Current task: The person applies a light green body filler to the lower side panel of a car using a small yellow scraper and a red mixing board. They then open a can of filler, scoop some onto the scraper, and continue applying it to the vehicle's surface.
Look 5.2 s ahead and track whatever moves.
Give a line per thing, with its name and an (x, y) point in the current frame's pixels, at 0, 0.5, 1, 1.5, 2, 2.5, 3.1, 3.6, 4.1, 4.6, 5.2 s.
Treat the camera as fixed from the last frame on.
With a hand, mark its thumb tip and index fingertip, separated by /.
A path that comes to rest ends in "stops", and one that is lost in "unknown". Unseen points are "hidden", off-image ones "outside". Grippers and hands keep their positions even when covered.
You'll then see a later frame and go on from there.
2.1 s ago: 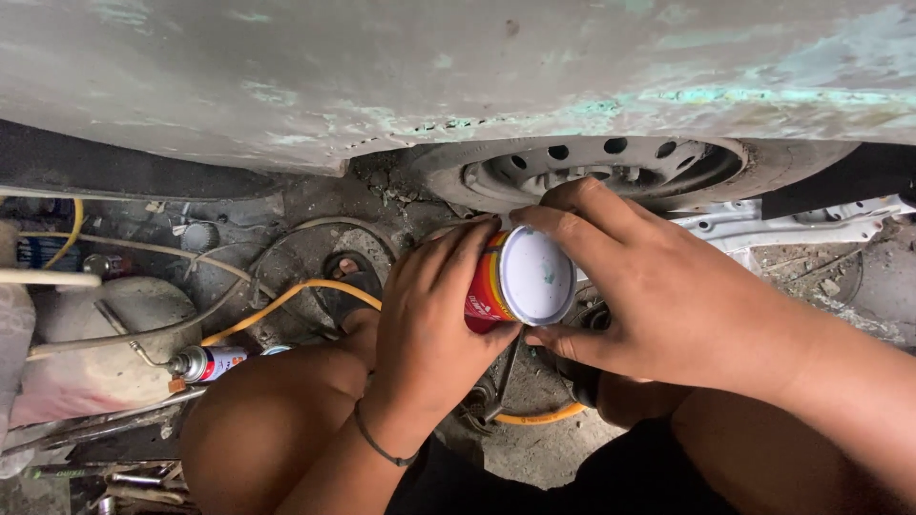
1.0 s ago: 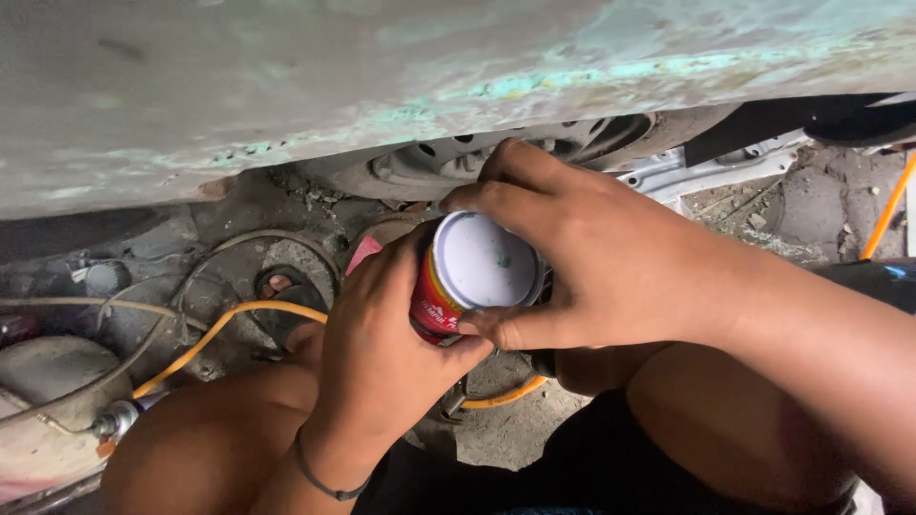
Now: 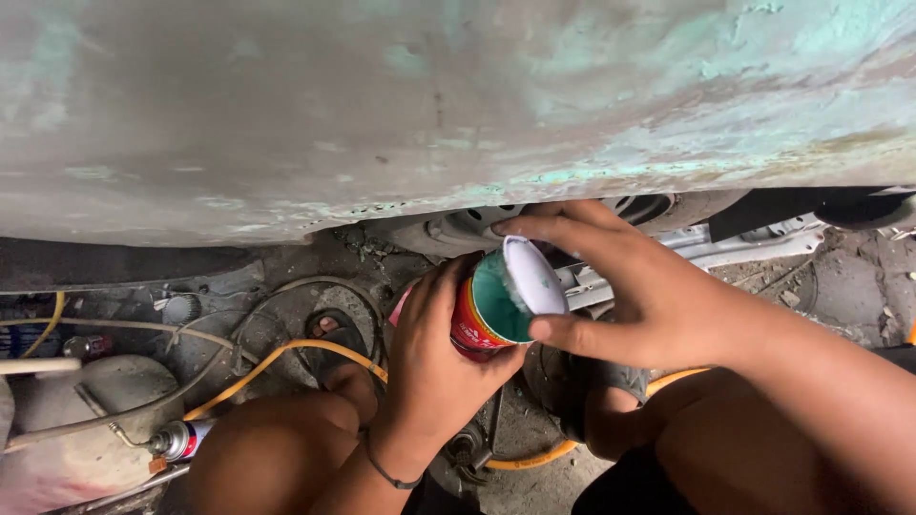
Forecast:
red can of green filler: (491, 305) (481, 302) (490, 306) (492, 308) (492, 306) (489, 309) (444, 313) (413, 320) (409, 326) (388, 343) (413, 335)
round metal can lid: (535, 280) (521, 288) (514, 296) (518, 299) (517, 300) (529, 266) (521, 257) (506, 278) (519, 330) (486, 338) (489, 336)
left hand: (522, 337)/(473, 260) (507, 337)/(456, 263) (510, 338)/(461, 265) (508, 340)/(464, 264) (511, 343)/(465, 265) (505, 337)/(458, 266) (456, 345)/(419, 268) (430, 355)/(382, 282) (425, 365)/(374, 292) (400, 379)/(355, 306) (419, 374)/(382, 304)
right hand: (540, 333)/(507, 230) (523, 337)/(486, 242) (516, 347)/(477, 255) (527, 350)/(478, 258) (526, 355)/(476, 266) (543, 271)/(501, 221) (530, 292)/(493, 221) (519, 334)/(485, 244) (525, 349)/(505, 307) (497, 368)/(479, 322) (463, 330)/(464, 313)

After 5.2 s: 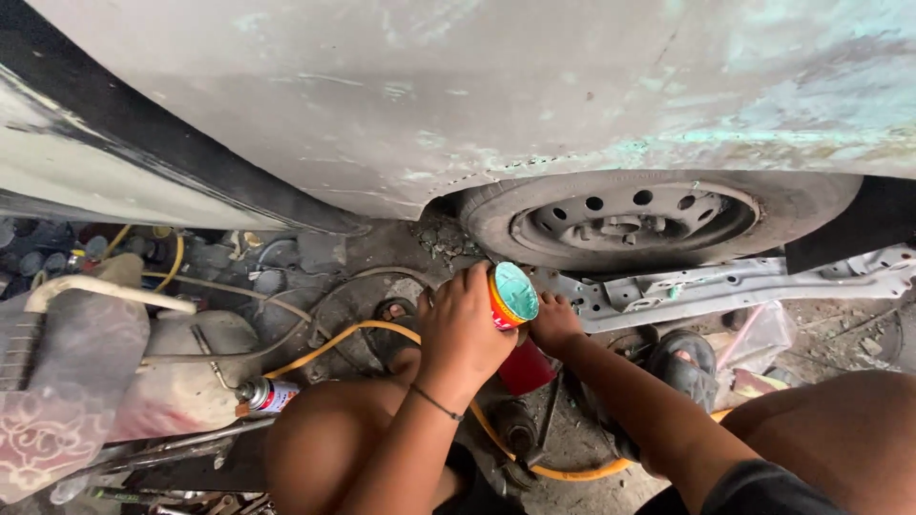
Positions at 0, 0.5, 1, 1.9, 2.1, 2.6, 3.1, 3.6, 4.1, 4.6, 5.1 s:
red can of green filler: (510, 298) (462, 280) (423, 282) (604, 303) (628, 307) (597, 323) (586, 325) (596, 325) (557, 322) (544, 354) (546, 350)
yellow plastic scraper: hidden hidden hidden (678, 456) (676, 470) (670, 511) (651, 478) (637, 455) (673, 386) (696, 327) (625, 365)
left hand: (511, 333)/(485, 266) (483, 309)/(439, 264) (450, 313)/(400, 272) (599, 344)/(592, 268) (624, 349)/(615, 275) (596, 365)/(578, 285) (588, 363)/(573, 286) (598, 360)/(589, 287) (565, 360)/(547, 291) (542, 390)/(535, 324) (542, 385)/(532, 322)
right hand: (528, 327)/(530, 311) (562, 442)/(573, 446) unknown

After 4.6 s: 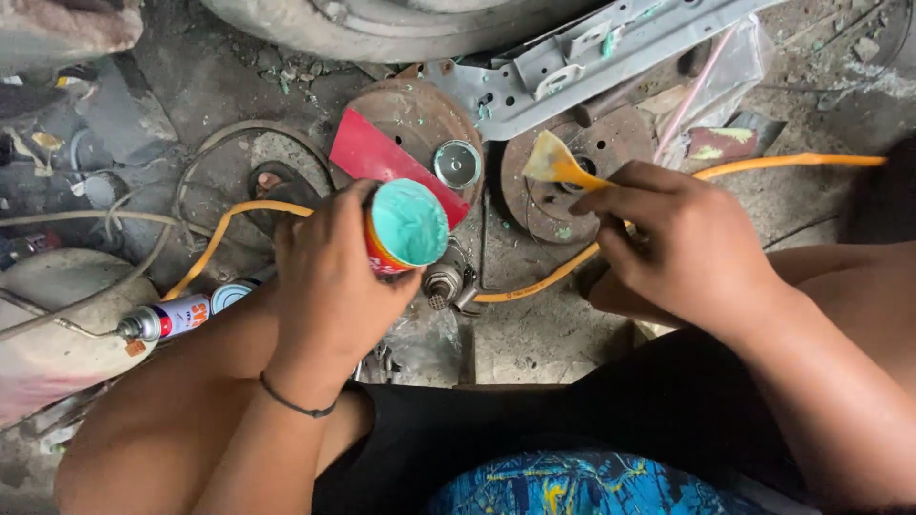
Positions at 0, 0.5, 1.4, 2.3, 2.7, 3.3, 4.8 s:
red can of green filler: (402, 227) (402, 222) (453, 273) (416, 237) (403, 240) (379, 226) (471, 169)
yellow plastic scraper: (564, 167) (523, 212) (508, 169) (332, 201) (316, 205) (289, 193) (375, 127)
metal CV joint with splined shaft: (447, 279) (447, 279) hidden hidden hidden hidden (612, 175)
left hand: (416, 273)/(369, 190) (414, 267)/(363, 189) (468, 326)/(444, 226) (440, 286)/(391, 200) (431, 285)/(374, 202) (411, 267)/(340, 184) (502, 220)/(443, 109)
right hand: (603, 221)/(577, 210) (545, 248)/(529, 242) (520, 212)/(513, 204) (476, 320)/(457, 276) (434, 323)/(438, 307) (424, 329)/(436, 319) (642, 201)/(673, 191)

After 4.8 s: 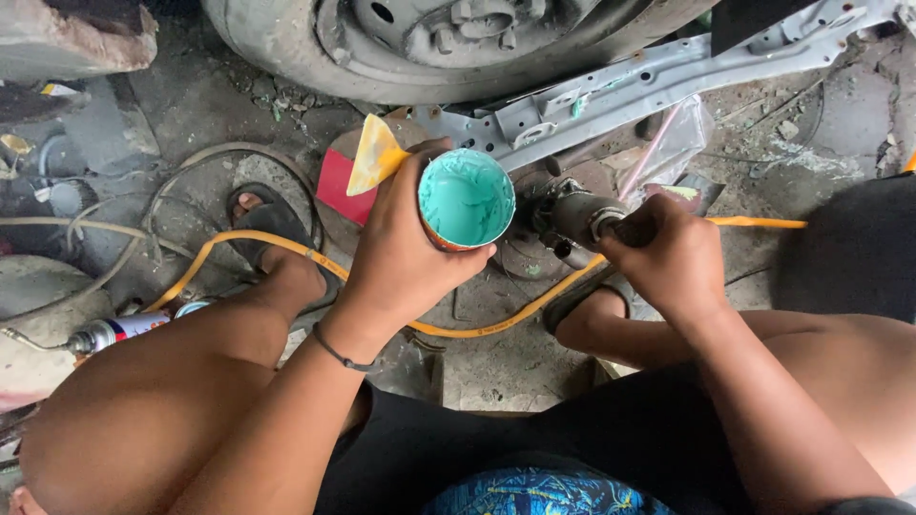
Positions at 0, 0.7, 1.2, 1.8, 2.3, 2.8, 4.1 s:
red can of green filler: (465, 202) (464, 201) (465, 204) (485, 207) (502, 229) (480, 235) (499, 226)
yellow plastic scraper: (384, 159) (381, 158) (383, 161) (409, 162) (430, 181) (411, 190) (427, 175)
left hand: (489, 248)/(445, 149) (489, 246)/(445, 144) (492, 248)/(448, 149) (505, 252)/(468, 157) (525, 275)/(499, 175) (506, 280)/(480, 184) (521, 272)/(492, 171)
right hand: (607, 242)/(633, 234) (587, 245)/(610, 233) (586, 239)/(609, 217) (572, 251)/(603, 227) (576, 262)/(568, 264) (565, 254)/(548, 262) (569, 257)/(583, 255)

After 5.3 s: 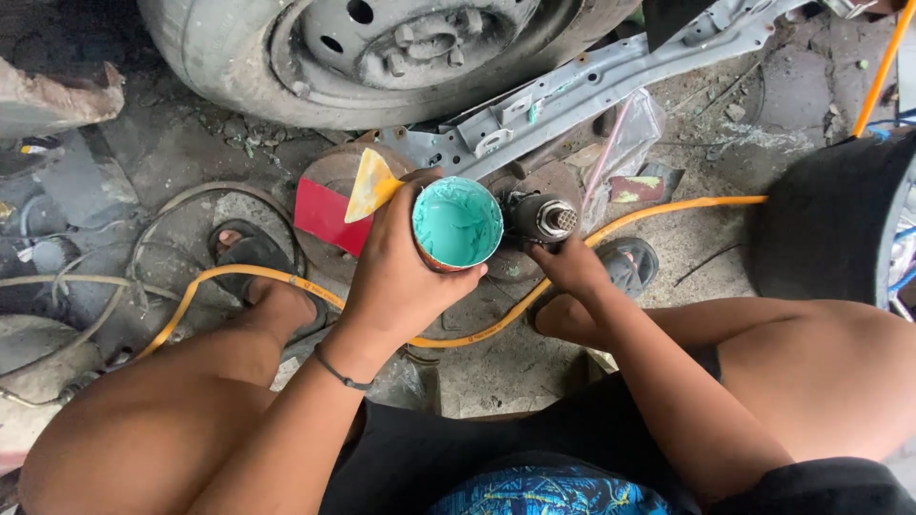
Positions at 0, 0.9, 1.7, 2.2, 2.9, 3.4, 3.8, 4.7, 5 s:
red can of green filler: (457, 225) (444, 233) (450, 230) (454, 230) (446, 232) (462, 276) (501, 295) (474, 237) (467, 237)
yellow plastic scraper: (381, 186) (368, 195) (373, 189) (377, 188) (367, 192) (381, 213) (439, 211) (611, 126) (658, 116)
left hand: (481, 269)/(440, 176) (472, 273)/(425, 179) (474, 273)/(430, 184) (476, 274)/(433, 183) (471, 273)/(426, 181) (497, 316)/(463, 217) (534, 344)/(522, 229) (482, 240)/(462, 173) (456, 243)/(447, 176)
right hand: (529, 249)/(552, 242) (524, 246)/(535, 234) (511, 252)/(532, 242) (512, 256)/(534, 249) (512, 249)/(555, 228) (535, 306)/(537, 294) (543, 247)/(516, 214) (668, 168)/(670, 178) (695, 163)/(718, 156)

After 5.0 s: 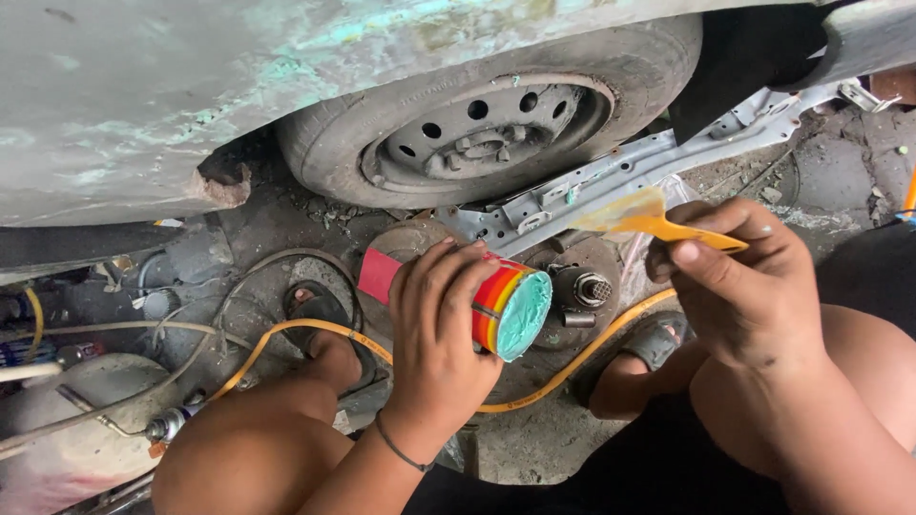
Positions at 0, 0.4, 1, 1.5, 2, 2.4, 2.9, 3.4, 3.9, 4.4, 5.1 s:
red can of green filler: (501, 308) (492, 301) (498, 304) (487, 302) (492, 315) (497, 322) (492, 315) (493, 309) (492, 303) (506, 295) (499, 287)
yellow plastic scraper: (647, 220) (641, 252) (572, 334) (529, 360) (519, 383) (524, 394) (536, 361) (539, 310) (541, 300) (554, 300) (569, 290)
left hand: (493, 312)/(486, 263) (488, 327)/(491, 261) (503, 346)/(492, 261) (468, 337)/(487, 269) (465, 327)/(491, 284) (462, 329)/(498, 293) (466, 334)/(489, 287) (473, 333)/(492, 274) (474, 328)/(493, 266) (484, 280)/(510, 259) (482, 281)/(507, 278)
right hand: (679, 256)/(697, 251) (678, 259)/(686, 246) (583, 356)/(565, 319) (548, 370)/(526, 329) (540, 376)/(521, 345) (544, 383)/(525, 357) (536, 364)/(526, 353) (527, 335)/(515, 319) (538, 306)/(529, 306) (552, 289)/(539, 299) (565, 266)/(567, 296)

